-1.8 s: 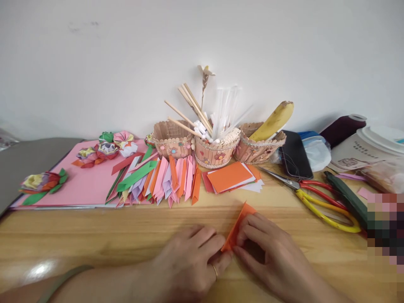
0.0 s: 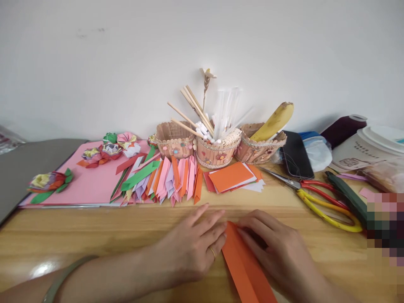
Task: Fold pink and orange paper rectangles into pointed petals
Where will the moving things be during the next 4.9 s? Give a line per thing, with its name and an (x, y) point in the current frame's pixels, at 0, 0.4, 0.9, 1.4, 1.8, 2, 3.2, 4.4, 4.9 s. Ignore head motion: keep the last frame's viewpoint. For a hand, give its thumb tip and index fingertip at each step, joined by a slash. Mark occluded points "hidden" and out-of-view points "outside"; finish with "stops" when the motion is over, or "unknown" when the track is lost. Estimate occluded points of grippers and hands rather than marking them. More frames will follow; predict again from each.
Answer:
orange paper petal: (246, 266) (245, 268) (245, 270) (245, 272) (235, 270) (236, 269) (232, 219) (235, 232) (247, 262)
left hand: (220, 248)/(226, 237) (220, 244)/(227, 233) (221, 248)/(229, 235) (222, 247)/(229, 235) (221, 247)/(229, 233) (220, 246)/(229, 234) (224, 255)/(228, 249) (218, 240)/(220, 234) (220, 256)/(227, 245)
right hand: (243, 228)/(238, 231) (245, 245)/(236, 241) (243, 245)/(242, 248) (246, 242)/(229, 236) (266, 259)/(255, 268) (270, 253)/(257, 261) (240, 233)/(243, 243) (244, 255)/(230, 253) (244, 229)/(241, 235)

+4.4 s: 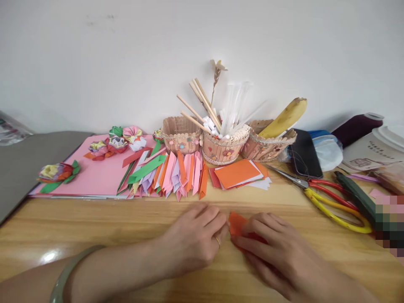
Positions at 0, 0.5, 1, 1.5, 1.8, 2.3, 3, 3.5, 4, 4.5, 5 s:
orange paper petal: (241, 229) (253, 259) (252, 261) (251, 265) (251, 266) (252, 265) (235, 215) stops
left hand: (224, 236)/(225, 230) (226, 251)/(232, 241) (226, 245)/(231, 238) (228, 241)/(234, 238) (230, 243)/(236, 237) (227, 241)/(234, 236) (224, 238)/(232, 240) (232, 241)/(232, 235) (231, 247)/(229, 241) (228, 245)/(231, 241) (229, 246)/(229, 244)
right hand: (251, 251)/(236, 248) (250, 226)/(247, 231) (248, 224)/(247, 232) (249, 242)/(240, 240) (251, 243)/(242, 243) (253, 242)/(239, 236) (257, 239)/(240, 229) (245, 238)/(240, 242) (243, 232)/(242, 242) (241, 231)/(243, 240) (245, 229)/(242, 237)

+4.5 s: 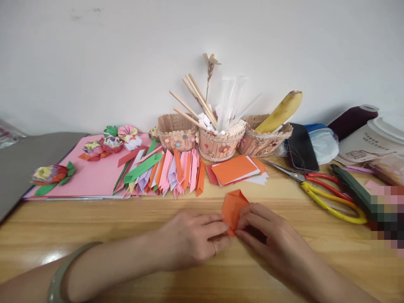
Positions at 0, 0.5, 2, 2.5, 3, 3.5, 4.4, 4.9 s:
orange paper petal: (234, 212) (233, 211) (228, 208) stops
left hand: (225, 240)/(229, 236) (227, 241)/(227, 239) (218, 217)/(217, 216) (213, 224)/(215, 222) (213, 216)/(211, 221) (214, 214)/(212, 220) (215, 210)/(213, 217) (212, 210)/(209, 214)
right hand: (239, 226)/(241, 235) (243, 223)/(240, 231) (253, 218)/(242, 208) (251, 217)/(240, 207) (249, 222)/(239, 210) (250, 220)/(243, 224) (246, 210)/(247, 220) (245, 211)/(247, 220)

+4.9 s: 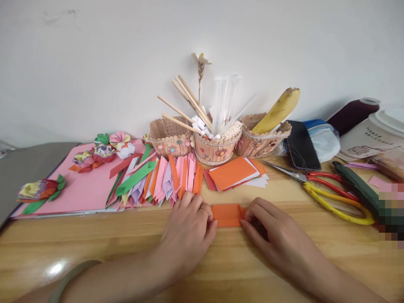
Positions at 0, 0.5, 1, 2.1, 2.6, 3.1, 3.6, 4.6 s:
orange paper petal: (226, 215) (226, 214) (227, 216) (225, 239) (227, 224) (229, 224) (228, 222) (225, 219)
left hand: (211, 218)/(209, 222) (211, 217)/(211, 219) (212, 233)/(217, 223) (221, 234)/(225, 227) (207, 218)/(218, 218) (215, 231)/(212, 230) (212, 226)/(211, 233) (207, 220)/(206, 225)
right hand: (246, 218)/(249, 228) (252, 232)/(238, 229) (262, 236)/(237, 226) (248, 239)/(228, 224) (250, 233)/(238, 222) (248, 235)/(238, 223) (248, 230)/(243, 232) (241, 219)/(244, 227)

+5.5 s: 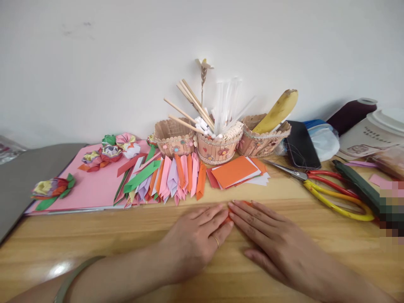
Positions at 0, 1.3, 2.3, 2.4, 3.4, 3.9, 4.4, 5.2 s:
orange paper petal: (229, 215) (228, 218) (229, 217) (234, 216) (229, 224) (225, 225) stops
left hand: (222, 239)/(231, 223) (209, 233)/(239, 233) (216, 238)/(232, 231) (218, 241)/(230, 231) (221, 223)/(223, 230) (217, 219)/(210, 227) (220, 220)/(213, 225) (219, 222)/(215, 227)
right hand: (245, 246)/(227, 215) (255, 268)/(232, 216) (259, 268)/(234, 215) (261, 254)/(239, 210) (245, 224)/(247, 233) (238, 220)/(242, 222) (239, 225)/(246, 219) (244, 224)/(246, 227)

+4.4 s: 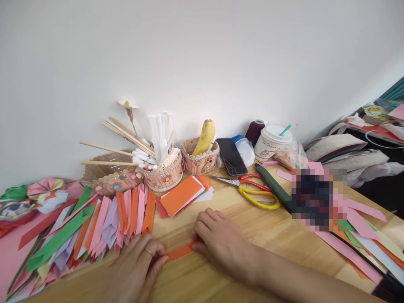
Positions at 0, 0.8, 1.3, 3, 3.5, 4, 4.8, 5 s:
orange paper petal: (179, 252) (178, 254) (170, 261) (104, 200) (46, 237) stops
orange paper rectangle: (181, 195) (181, 195) (181, 195) (181, 195) (181, 195) (188, 193) (185, 270) (189, 265)
left hand: (162, 254)/(160, 261) (166, 255)/(162, 263) (174, 258)/(174, 274) (93, 237)/(105, 216) (112, 302)/(122, 287) (161, 261)/(154, 271) (172, 294)/(172, 297) (169, 275)/(176, 277)
right hand: (190, 248)/(196, 239) (190, 247)/(192, 249) (177, 257)/(179, 269) (202, 206)/(202, 209) (202, 210)/(195, 206) (200, 202)/(188, 199) (206, 264)/(202, 272) (204, 252)/(201, 254)

